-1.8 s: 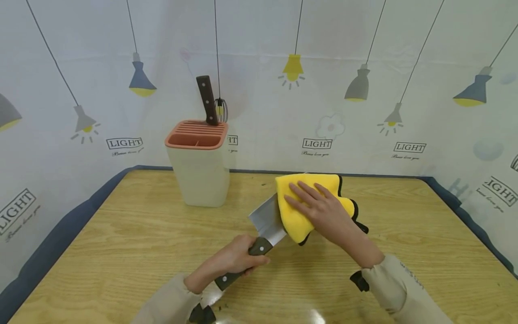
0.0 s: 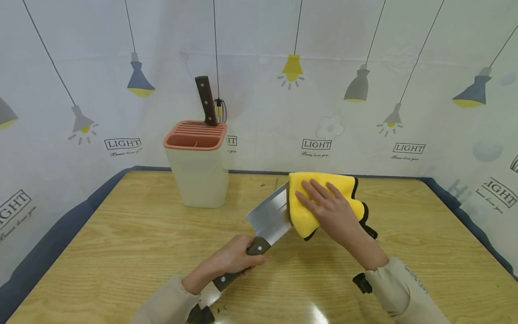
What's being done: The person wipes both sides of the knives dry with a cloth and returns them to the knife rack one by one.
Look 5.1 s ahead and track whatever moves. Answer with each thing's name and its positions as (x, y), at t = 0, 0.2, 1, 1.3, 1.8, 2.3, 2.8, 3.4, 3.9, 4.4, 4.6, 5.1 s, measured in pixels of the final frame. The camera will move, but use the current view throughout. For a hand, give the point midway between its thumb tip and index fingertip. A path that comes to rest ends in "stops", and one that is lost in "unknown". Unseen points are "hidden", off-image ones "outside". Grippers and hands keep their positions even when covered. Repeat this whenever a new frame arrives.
steel cleaver with dark handle: (270, 227) (270, 226) (267, 229) (265, 231) (262, 239) (259, 243) (261, 239) (267, 228) (269, 225) stops
yellow cloth with black trim: (325, 202) (321, 204) (310, 209) (304, 212) (295, 216) (291, 220) (295, 217) (307, 210) (317, 204) (327, 197) stops
right hand: (306, 197) (303, 199) (291, 207) (287, 210) (281, 216) (274, 222) (278, 219) (292, 207) (301, 199) (309, 195) stops

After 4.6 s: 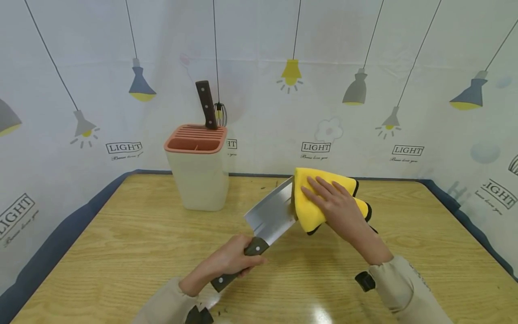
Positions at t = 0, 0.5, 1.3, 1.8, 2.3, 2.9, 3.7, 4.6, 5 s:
steel cleaver with dark handle: (269, 227) (269, 227) (269, 229) (263, 233) (258, 242) (260, 235) (268, 225) stops
yellow cloth with black trim: (329, 198) (329, 200) (312, 211) (300, 217) (291, 220) (295, 217) (316, 204) (329, 197) (331, 196)
right hand: (311, 196) (310, 196) (293, 207) (284, 216) (277, 223) (281, 218) (298, 200) (310, 194) (311, 195)

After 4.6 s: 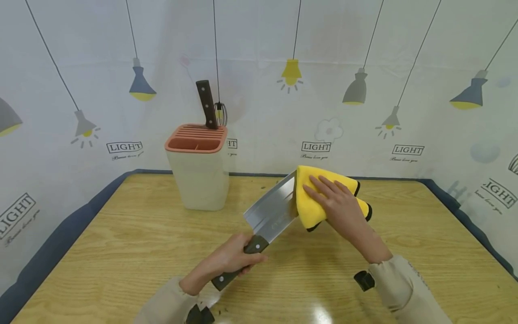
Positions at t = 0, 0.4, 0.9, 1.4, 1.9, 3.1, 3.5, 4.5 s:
yellow cloth with black trim: (329, 196) (331, 196) (327, 199) (313, 206) (302, 212) (295, 215) (301, 210) (322, 198)
right hand: (310, 194) (311, 194) (309, 196) (294, 203) (286, 210) (281, 216) (287, 210) (304, 196)

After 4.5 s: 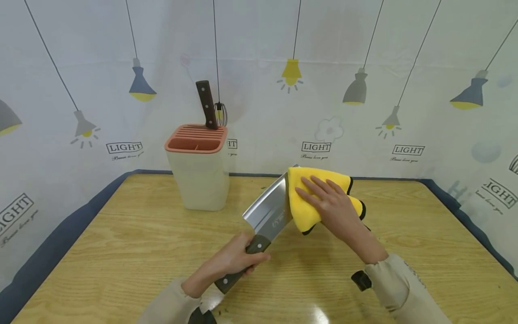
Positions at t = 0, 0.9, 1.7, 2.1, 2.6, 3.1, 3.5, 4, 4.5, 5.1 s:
steel cleaver with dark handle: (269, 224) (268, 224) (269, 222) (267, 223) (261, 231) (258, 235) (262, 231) (270, 225) (271, 227) (272, 230)
yellow cloth with black trim: (322, 198) (329, 195) (318, 204) (308, 211) (297, 218) (294, 220) (297, 216) (312, 206) (323, 200) (328, 198)
right hand: (304, 196) (311, 193) (300, 202) (291, 208) (283, 218) (280, 222) (284, 215) (297, 204) (306, 198) (310, 196)

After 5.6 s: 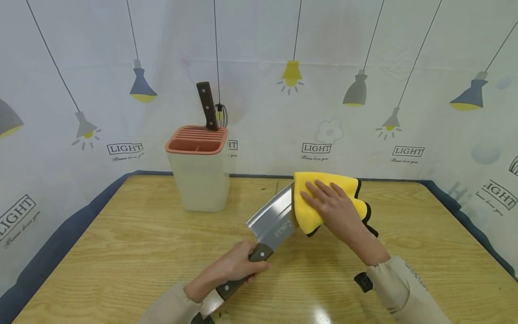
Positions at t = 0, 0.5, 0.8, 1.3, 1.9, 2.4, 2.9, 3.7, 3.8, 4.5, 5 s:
steel cleaver with dark handle: (272, 233) (273, 234) (272, 234) (268, 237) (262, 243) (260, 247) (259, 250) (264, 243) (265, 241) (272, 231) (273, 231)
yellow cloth with black trim: (328, 202) (323, 206) (316, 209) (305, 215) (295, 219) (291, 222) (288, 222) (294, 214) (296, 213) (312, 203) (323, 198)

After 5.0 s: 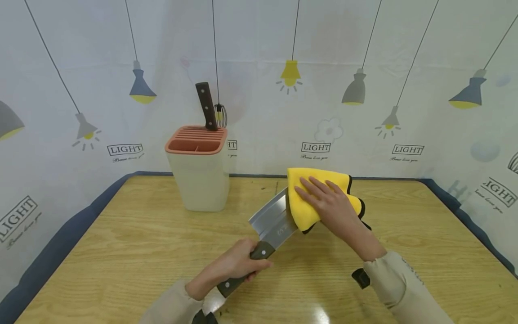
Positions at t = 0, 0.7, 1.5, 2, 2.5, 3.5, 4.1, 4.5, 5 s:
steel cleaver with dark handle: (273, 230) (273, 231) (269, 235) (263, 245) (261, 250) (271, 230) stops
yellow cloth with black trim: (322, 197) (326, 197) (306, 211) (293, 218) (289, 220) (308, 205) (321, 200) (324, 199) (318, 204)
right hand: (305, 194) (307, 195) (288, 208) (277, 220) (276, 225) (294, 204) (304, 197) (306, 197) (300, 202)

